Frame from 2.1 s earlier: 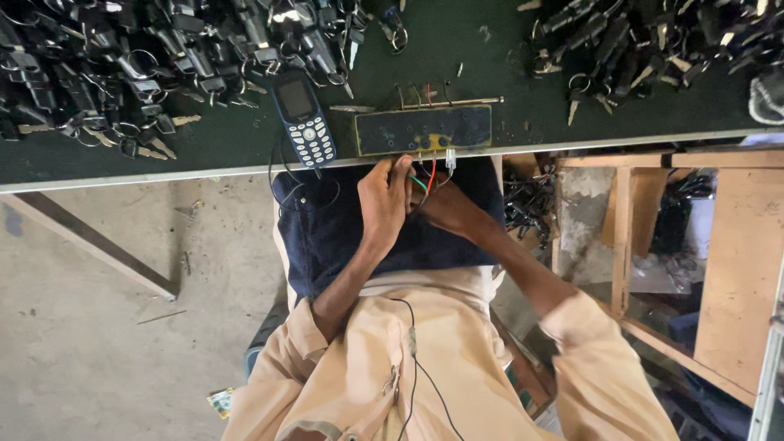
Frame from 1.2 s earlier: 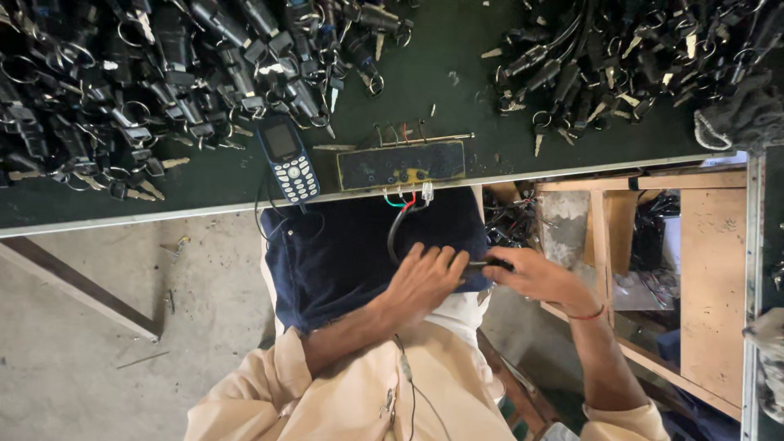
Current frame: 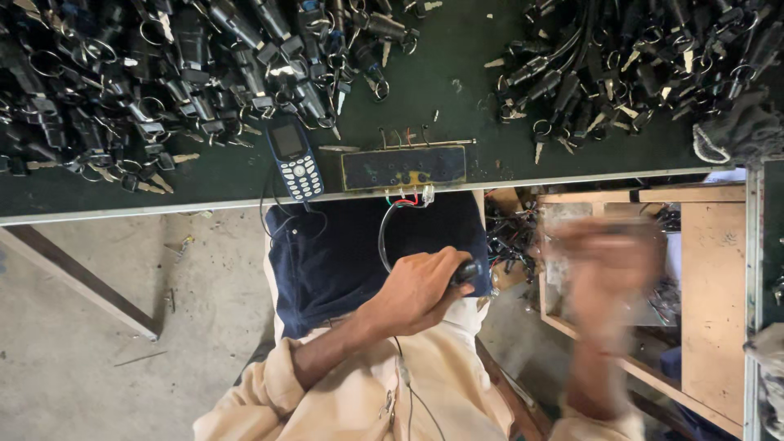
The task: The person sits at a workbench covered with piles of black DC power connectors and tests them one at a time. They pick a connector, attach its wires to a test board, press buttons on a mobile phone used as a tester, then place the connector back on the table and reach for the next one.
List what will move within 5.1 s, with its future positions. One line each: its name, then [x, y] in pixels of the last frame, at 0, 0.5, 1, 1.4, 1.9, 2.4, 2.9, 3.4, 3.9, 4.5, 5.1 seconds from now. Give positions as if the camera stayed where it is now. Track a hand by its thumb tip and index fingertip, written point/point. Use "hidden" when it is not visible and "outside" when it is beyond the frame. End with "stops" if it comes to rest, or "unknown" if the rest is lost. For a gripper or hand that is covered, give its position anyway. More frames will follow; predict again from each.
black ignition switch with wired connector: [394, 265] [411, 263] [413, 267] [386, 257] [508, 267] hidden hidden hidden hidden hidden hidden
black ignition switch with wired connector: hidden hidden hidden hidden hidden hidden hidden [557, 34] [438, 228] [413, 232] [418, 256]
black-headed keys on a ring: [619, 229] [502, 235] [474, 248] [471, 227] hidden hidden hidden hidden hidden hidden hidden
left hand: [467, 290]/[463, 262] [451, 286]/[447, 261] [450, 291]/[448, 264] [430, 281]/[441, 248] [489, 287]/[533, 275] [308, 153]/[303, 81] [422, 299]/[441, 275] [436, 212]/[432, 171] [429, 239]/[440, 244] [411, 219]/[415, 216] [414, 220]/[415, 224]
right hand: [626, 267]/[595, 239] [497, 234]/[491, 225] [468, 244]/[457, 239] [470, 230]/[461, 221] [757, 255]/[735, 231] [608, 157]/[597, 154] [579, 6]/[603, 0] [568, 195]/[552, 168] [480, 199]/[455, 197] [469, 216]/[445, 207] [445, 213]/[436, 215]

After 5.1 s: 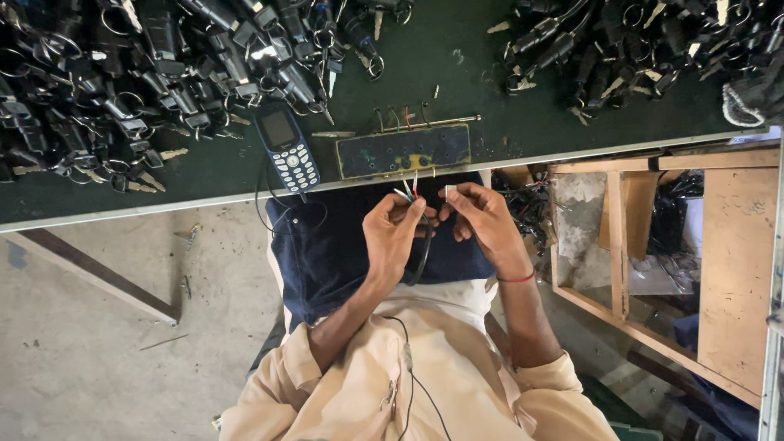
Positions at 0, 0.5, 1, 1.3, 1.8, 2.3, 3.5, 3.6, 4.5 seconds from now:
black ignition switch with wired connector: [424, 239] [411, 235] [417, 232] [419, 235] [423, 235] [423, 237] [418, 237] [419, 237] [409, 223]
left hand: [418, 201]/[419, 206] [416, 192]/[418, 194] [415, 188]/[413, 190] [408, 186]/[404, 191] [409, 188]/[407, 199] [409, 191]/[409, 198] [396, 194]/[386, 208] [396, 192]/[388, 206] [388, 177]/[389, 187]
right hand: [451, 193]/[441, 195] [433, 185]/[425, 192] [434, 174]/[426, 181] [420, 182]/[418, 193] [423, 180]/[420, 188] [423, 181]/[419, 188] [411, 188]/[408, 189] [409, 187]/[409, 189] [415, 256]/[398, 241]

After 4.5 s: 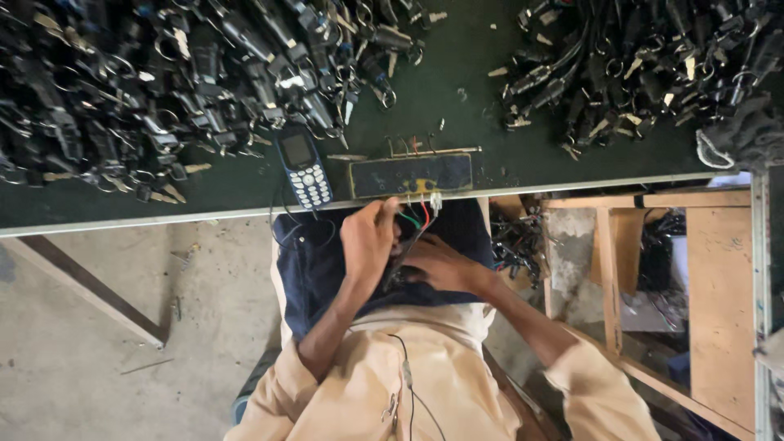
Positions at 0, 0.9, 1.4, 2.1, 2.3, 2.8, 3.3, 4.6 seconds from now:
black ignition switch with wired connector: [409, 247] [400, 265] [403, 265] [402, 253] [402, 254] [402, 250] [406, 255] hidden
black-headed keys on a ring: hidden [477, 282] [671, 234] [475, 258] [481, 259] [493, 262] [489, 276] hidden
left hand: [393, 201]/[393, 211] [461, 295]/[452, 278] [464, 294]/[460, 265] [445, 280]/[442, 250] [449, 269]/[446, 243] [447, 275]/[448, 249] [452, 283]/[453, 258] [168, 18]/outside
right hand: [413, 281]/[397, 265] [478, 296]/[471, 272] [623, 256]/[621, 242] [458, 259]/[460, 246] [467, 256]/[467, 242] [481, 262]/[480, 262] [478, 274]/[474, 265] [629, 187]/[610, 193]

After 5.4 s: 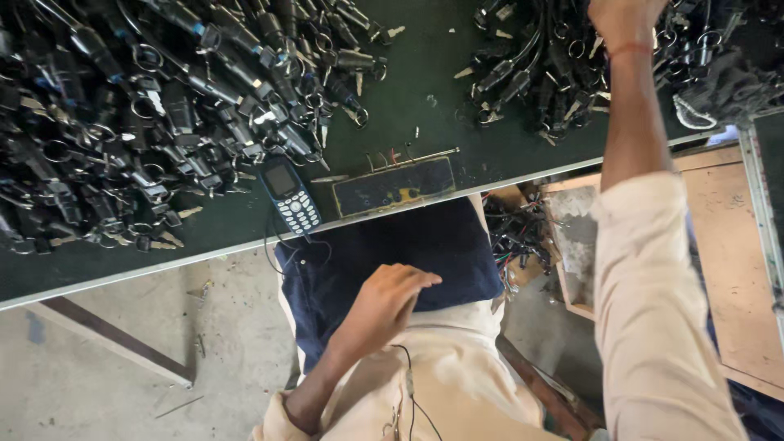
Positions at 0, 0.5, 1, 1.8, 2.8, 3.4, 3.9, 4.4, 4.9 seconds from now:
black ignition switch with wired connector: hidden [412, 104] [427, 252] [400, 270] [405, 269] [411, 273] [406, 270] [412, 276] [416, 270]
left hand: [414, 293]/[432, 282] [394, 197]/[393, 160] [432, 249]/[452, 265] [424, 259]/[429, 257] [416, 261]/[422, 260] [426, 265]/[422, 295] [413, 258]/[421, 257] [416, 272]/[427, 263] [425, 265]/[432, 246]
right hand: [608, 5]/outside [446, 216]/[451, 206] [452, 234]/[446, 223] [436, 250]/[434, 248] [429, 246]/[424, 250] [424, 256]/[412, 248] [422, 252]/[411, 246] [431, 255]/[431, 256] [423, 267]/[427, 246]

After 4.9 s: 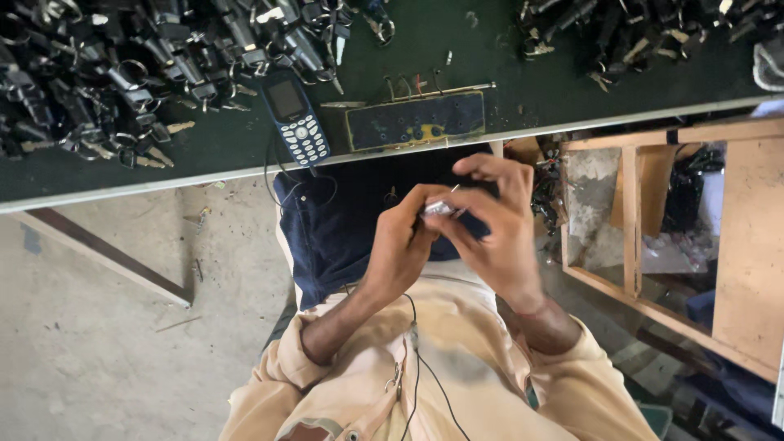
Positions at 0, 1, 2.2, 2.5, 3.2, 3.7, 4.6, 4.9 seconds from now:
black ignition switch with wired connector: [429, 218] [441, 204] [452, 208] [456, 209] [436, 217] [434, 214] [430, 209] [429, 208]
left hand: [438, 213]/[448, 194] [435, 203]/[446, 183] [448, 211]/[457, 194] [453, 218]/[454, 197] [428, 184]/[433, 184] [430, 174]/[433, 176] [427, 169]/[430, 171] [425, 167]/[427, 167]
right hand: [439, 215]/[447, 193] [453, 202]/[447, 176] [465, 194]/[480, 172] [462, 188]/[483, 153] [457, 174]/[447, 176] [457, 169]/[447, 173] [447, 170]/[436, 175] [444, 157]/[432, 167]

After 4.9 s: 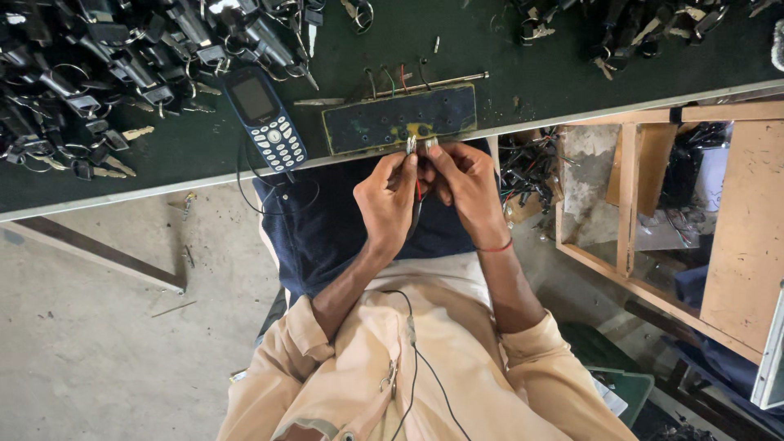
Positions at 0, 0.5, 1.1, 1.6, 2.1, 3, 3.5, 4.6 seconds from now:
black ignition switch with wired connector: [419, 202] [425, 206] [419, 207] [421, 207] [423, 208] [442, 219] [432, 222] [417, 211]
black-headed keys on a ring: hidden hidden hidden hidden hidden hidden [519, 254] [520, 210]
left hand: [414, 158]/[416, 157] [401, 165]/[395, 164] [395, 163]/[394, 169] [391, 164]/[388, 168] [395, 165]/[391, 169] [394, 176]/[394, 172] [471, 258]/[490, 239] [457, 236]/[460, 202]
right hand: [434, 148]/[422, 157] [419, 156]/[416, 161] [420, 156]/[418, 160] [426, 160]/[419, 162] [422, 157]/[419, 163] [483, 242]/[487, 217] [510, 263]/[510, 254] [513, 198]/[574, 147]

